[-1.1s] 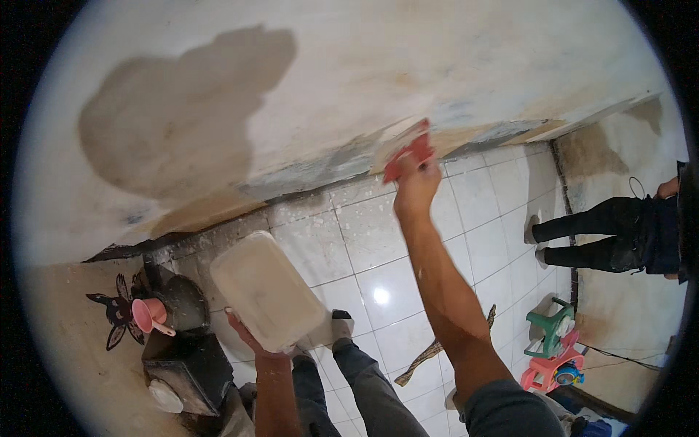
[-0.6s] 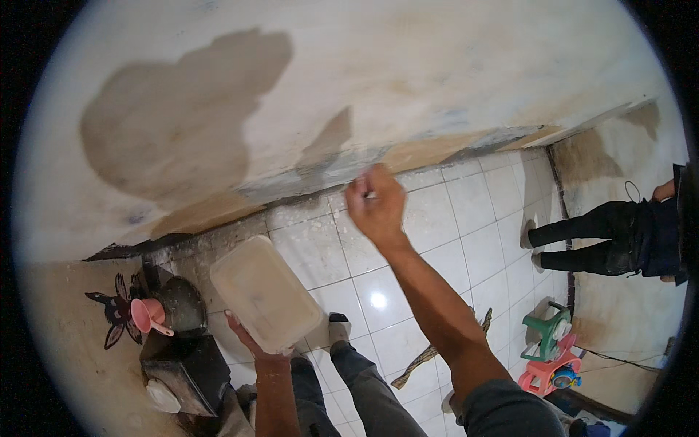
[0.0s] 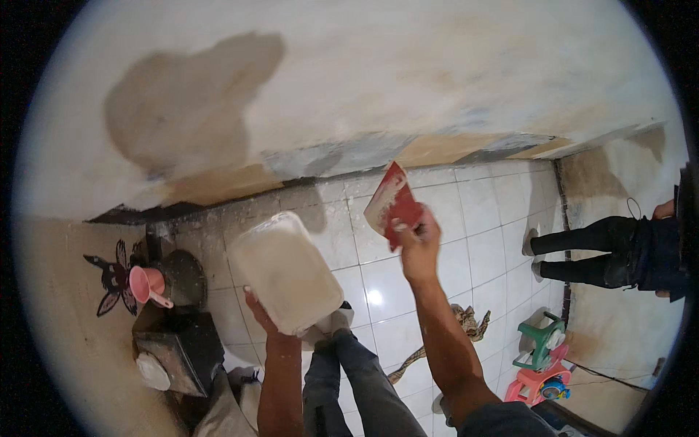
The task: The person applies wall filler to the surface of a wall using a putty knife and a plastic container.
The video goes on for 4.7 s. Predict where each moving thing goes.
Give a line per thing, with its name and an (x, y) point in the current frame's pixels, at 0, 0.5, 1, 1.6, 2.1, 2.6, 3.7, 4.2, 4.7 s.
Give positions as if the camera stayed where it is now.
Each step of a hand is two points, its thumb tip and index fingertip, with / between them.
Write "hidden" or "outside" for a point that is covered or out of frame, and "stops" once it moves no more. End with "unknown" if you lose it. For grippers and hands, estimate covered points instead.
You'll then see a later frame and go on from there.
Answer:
red putty knife: (392, 204) (310, 284) (305, 282) (393, 231) (403, 218) (435, 187) (504, 75) (437, 112) (469, 105)
white rectangular plastic container: (285, 273) (294, 292) (305, 291) (356, 245) (395, 225) (397, 210) (323, 256) (319, 270) (316, 274)
left hand: (244, 290)/(271, 259) (251, 301)/(284, 271) (263, 296)/(300, 267) (311, 256)/(351, 225) (352, 224)/(390, 201) (358, 207)/(387, 188) (281, 279)/(290, 248) (298, 290)/(290, 257) (292, 295)/(285, 262)
right hand: (395, 220)/(401, 209) (327, 285)/(334, 266) (326, 287)/(337, 271) (411, 234)/(418, 219) (421, 222)/(426, 209) (453, 190)/(446, 186) (523, 91)/(521, 88) (441, 110)/(437, 105) (484, 119)/(481, 112)

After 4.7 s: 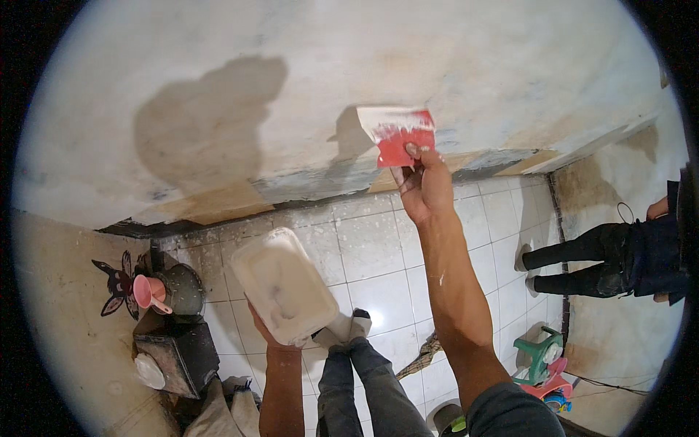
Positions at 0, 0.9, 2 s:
red putty knife: (399, 132) (387, 161) (346, 157)
left hand: (261, 301)/(260, 276) (247, 306)/(255, 278) (242, 306)/(258, 280)
right hand: (412, 143)/(411, 136) (396, 167)/(397, 164) (360, 165)/(363, 158)

